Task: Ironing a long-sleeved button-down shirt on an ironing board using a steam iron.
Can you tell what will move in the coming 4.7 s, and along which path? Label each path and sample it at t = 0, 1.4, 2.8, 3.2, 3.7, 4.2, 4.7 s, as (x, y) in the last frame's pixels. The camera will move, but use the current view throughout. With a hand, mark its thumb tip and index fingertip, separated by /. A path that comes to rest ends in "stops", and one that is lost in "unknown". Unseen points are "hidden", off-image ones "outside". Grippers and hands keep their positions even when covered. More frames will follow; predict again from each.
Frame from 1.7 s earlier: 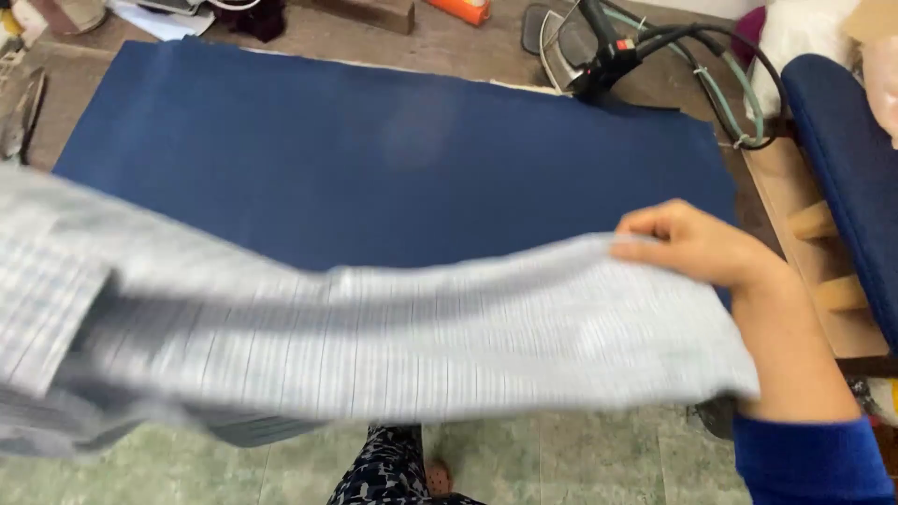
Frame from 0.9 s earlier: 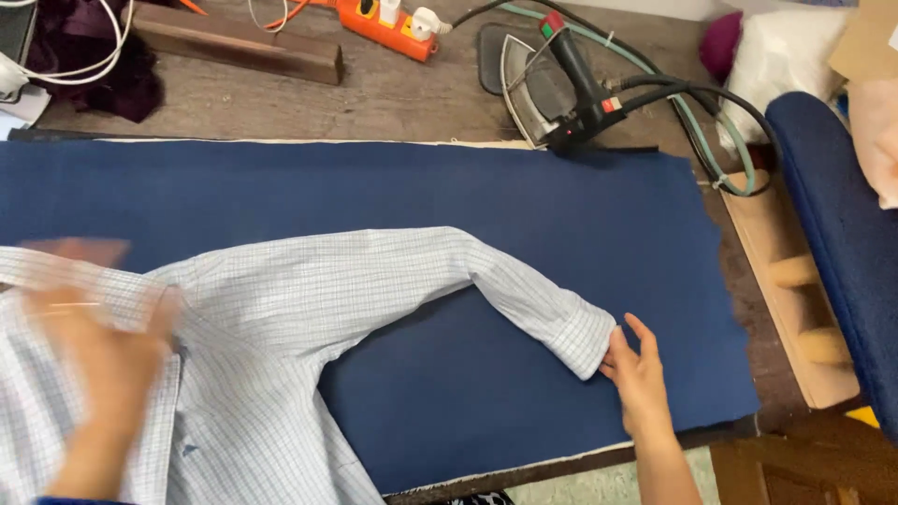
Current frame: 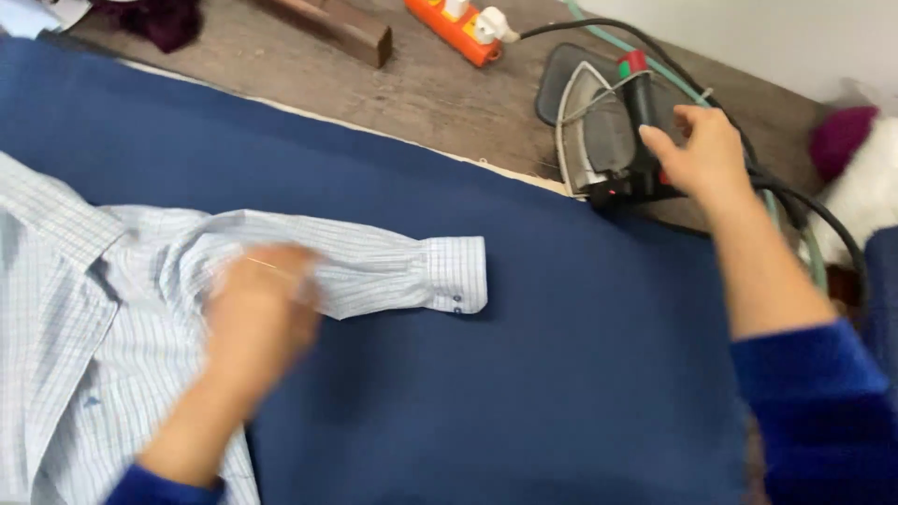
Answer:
light blue checked shirt: (140, 330) (122, 340) (61, 311) (58, 315) (61, 321) (62, 317) (28, 331)
steam iron with black handle: (615, 133) (570, 375) (498, 259) (526, 334) (602, 241) (609, 187) (608, 177)
left hand: (310, 287)/(315, 261) (416, 290)/(409, 285) (353, 245)/(353, 235) (349, 262)/(351, 252) (370, 297)/(371, 277) (382, 317)/(385, 285) (280, 275)/(282, 248)
right hand: (646, 131)/(669, 114) (548, 357)/(576, 368) (455, 237)/(499, 254) (493, 354)/(540, 344) (583, 190)/(619, 232) (620, 119)/(642, 138) (481, 205)/(507, 215)

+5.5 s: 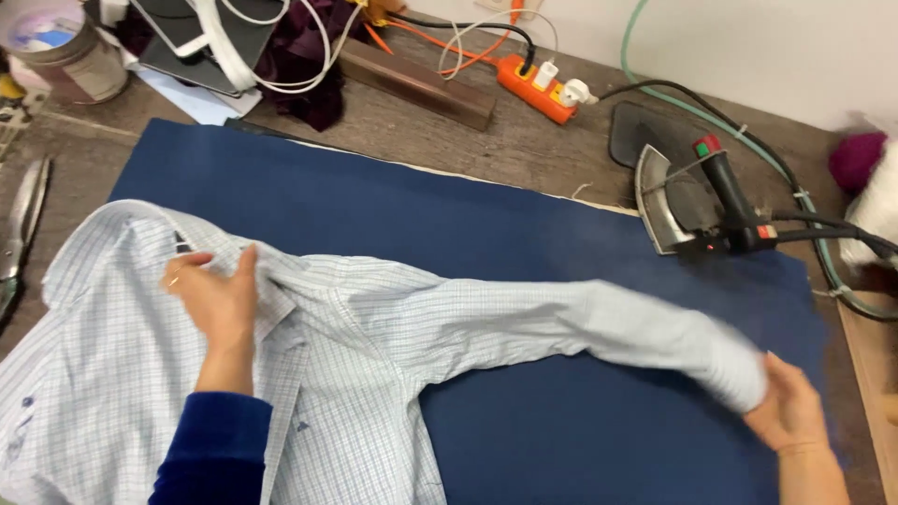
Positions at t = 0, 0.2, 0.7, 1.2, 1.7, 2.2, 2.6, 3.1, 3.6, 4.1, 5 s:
light blue checked shirt: (295, 365) (301, 361) (314, 352) (306, 363) (306, 354) (314, 355) (307, 350) (305, 353) (307, 352) (298, 351) (298, 351)
left hand: (253, 249)/(212, 259) (245, 245)/(203, 263) (247, 226)/(241, 224) (415, 396)/(448, 359) (345, 249)/(354, 226) (433, 331)/(427, 304) (404, 385)/(432, 358) (380, 256)/(392, 245) (373, 251)/(371, 239) (415, 287)/(412, 246) (525, 366)/(524, 313)
right hand: (767, 357)/(743, 348) (732, 355)/(696, 362) (799, 371)/(798, 369) (753, 359)/(750, 358) (632, 362)/(633, 346) (644, 382)/(655, 356) (669, 392)/(653, 377) (613, 347)/(612, 321) (590, 343)/(608, 304) (597, 341)/(603, 304) (529, 346)/(535, 306)

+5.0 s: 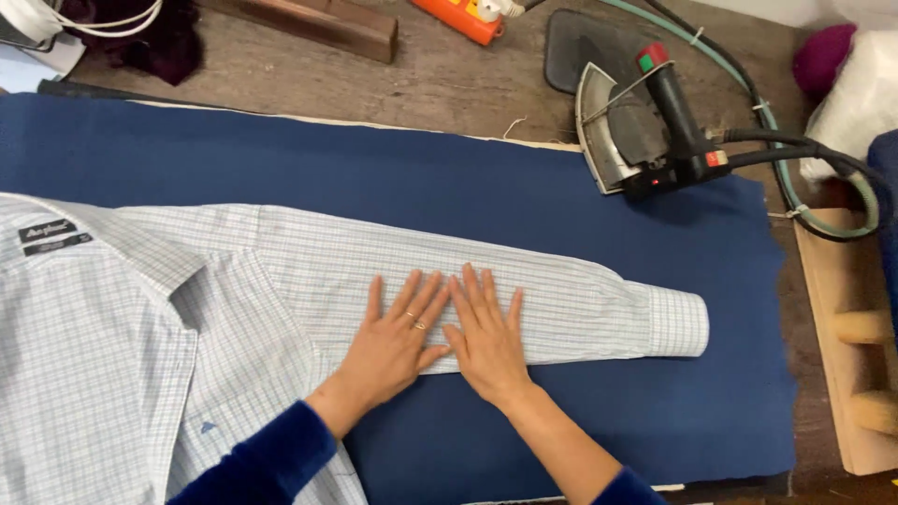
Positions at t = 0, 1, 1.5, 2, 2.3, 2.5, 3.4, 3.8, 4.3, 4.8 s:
steam iron with black handle: (643, 126) (643, 137) (566, 282) (530, 320) (475, 299) (419, 279) (429, 329) (560, 319) (570, 273) (642, 131)
left hand: (448, 348)/(443, 288) (338, 283)/(314, 235) (342, 281)/(319, 236) (295, 260)/(291, 220) (287, 259)/(290, 224) (260, 267)/(262, 241) (212, 254)/(235, 228) (212, 252)/(234, 228) (229, 262)/(246, 230) (217, 268)/(225, 241)
right hand: (455, 322)/(459, 277) (640, 71)/(647, 106) (565, 268)/(579, 276) (502, 302)/(548, 324) (435, 292)/(486, 309) (362, 262)/(420, 283) (403, 365)/(448, 331) (541, 346)/(572, 323) (557, 242)/(602, 259) (638, 60)/(657, 106)

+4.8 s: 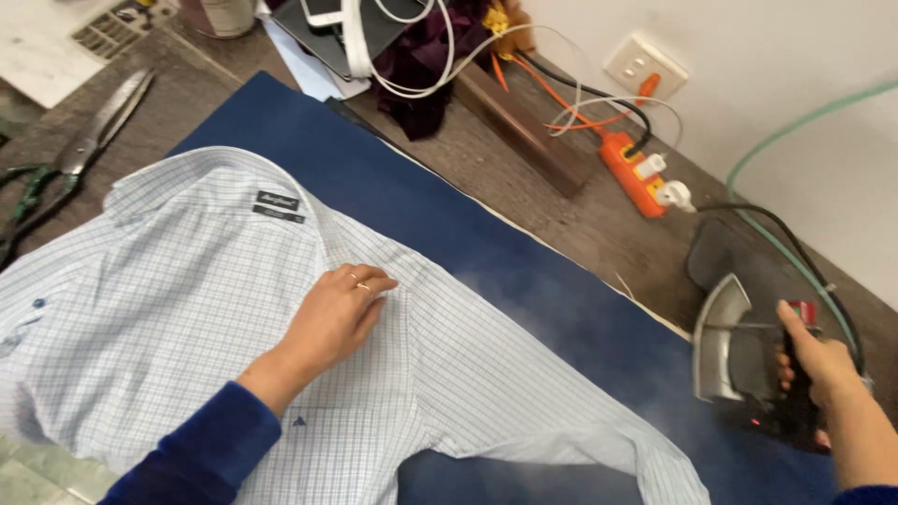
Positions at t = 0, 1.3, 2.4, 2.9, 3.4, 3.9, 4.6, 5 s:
light blue checked shirt: (281, 351) (380, 443) (365, 434) (380, 399) stops
left hand: (377, 298)/(391, 280) (480, 332)/(475, 321) (411, 269)/(417, 265) (538, 355)/(518, 317) (527, 379)/(538, 367) (546, 359)/(536, 325) (537, 358)/(535, 333) (545, 353)/(529, 332)

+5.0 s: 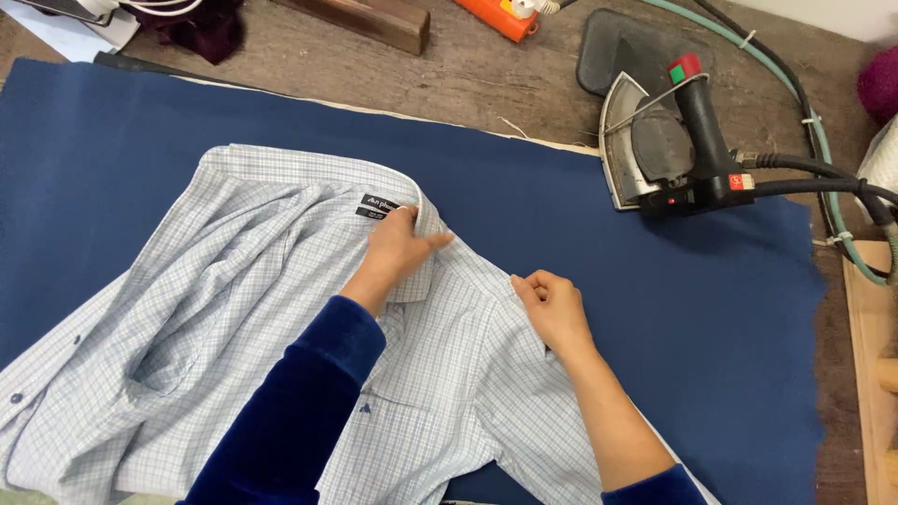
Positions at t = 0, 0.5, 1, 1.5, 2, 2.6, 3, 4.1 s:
steam iron with black handle: (668, 143) (668, 143) (668, 143) (668, 143) (668, 143) (664, 145) (653, 151) (591, 190)
left hand: (445, 232)/(428, 218) (452, 244)/(430, 224) (448, 247)/(436, 219) (465, 256)/(454, 226) (506, 314)/(507, 269) (517, 321)/(503, 269) (530, 312)/(527, 272) (338, 322)/(345, 311)
right hand: (516, 285)/(518, 301) (514, 287)/(521, 299) (522, 285)/(533, 301) (522, 285)/(535, 302) (531, 286)/(546, 302) (683, 115)/(690, 130) (645, 100)/(665, 138) (564, 157)/(608, 163)

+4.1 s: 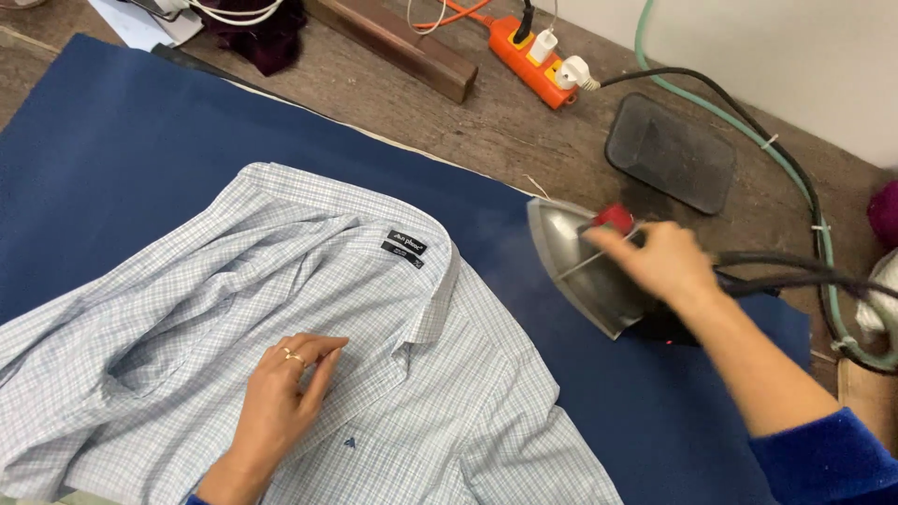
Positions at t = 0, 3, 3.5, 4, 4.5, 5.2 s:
light blue checked shirt: (302, 358) (167, 261) (117, 34) (195, 217) (206, 244) (237, 262)
steam iron with black handle: (606, 269) (697, 238) stops
right hand: (586, 235)/(626, 245) (827, 371)/(829, 367) outside (702, 403)/(704, 405) (679, 470)/(678, 469) (492, 397)/(501, 355)

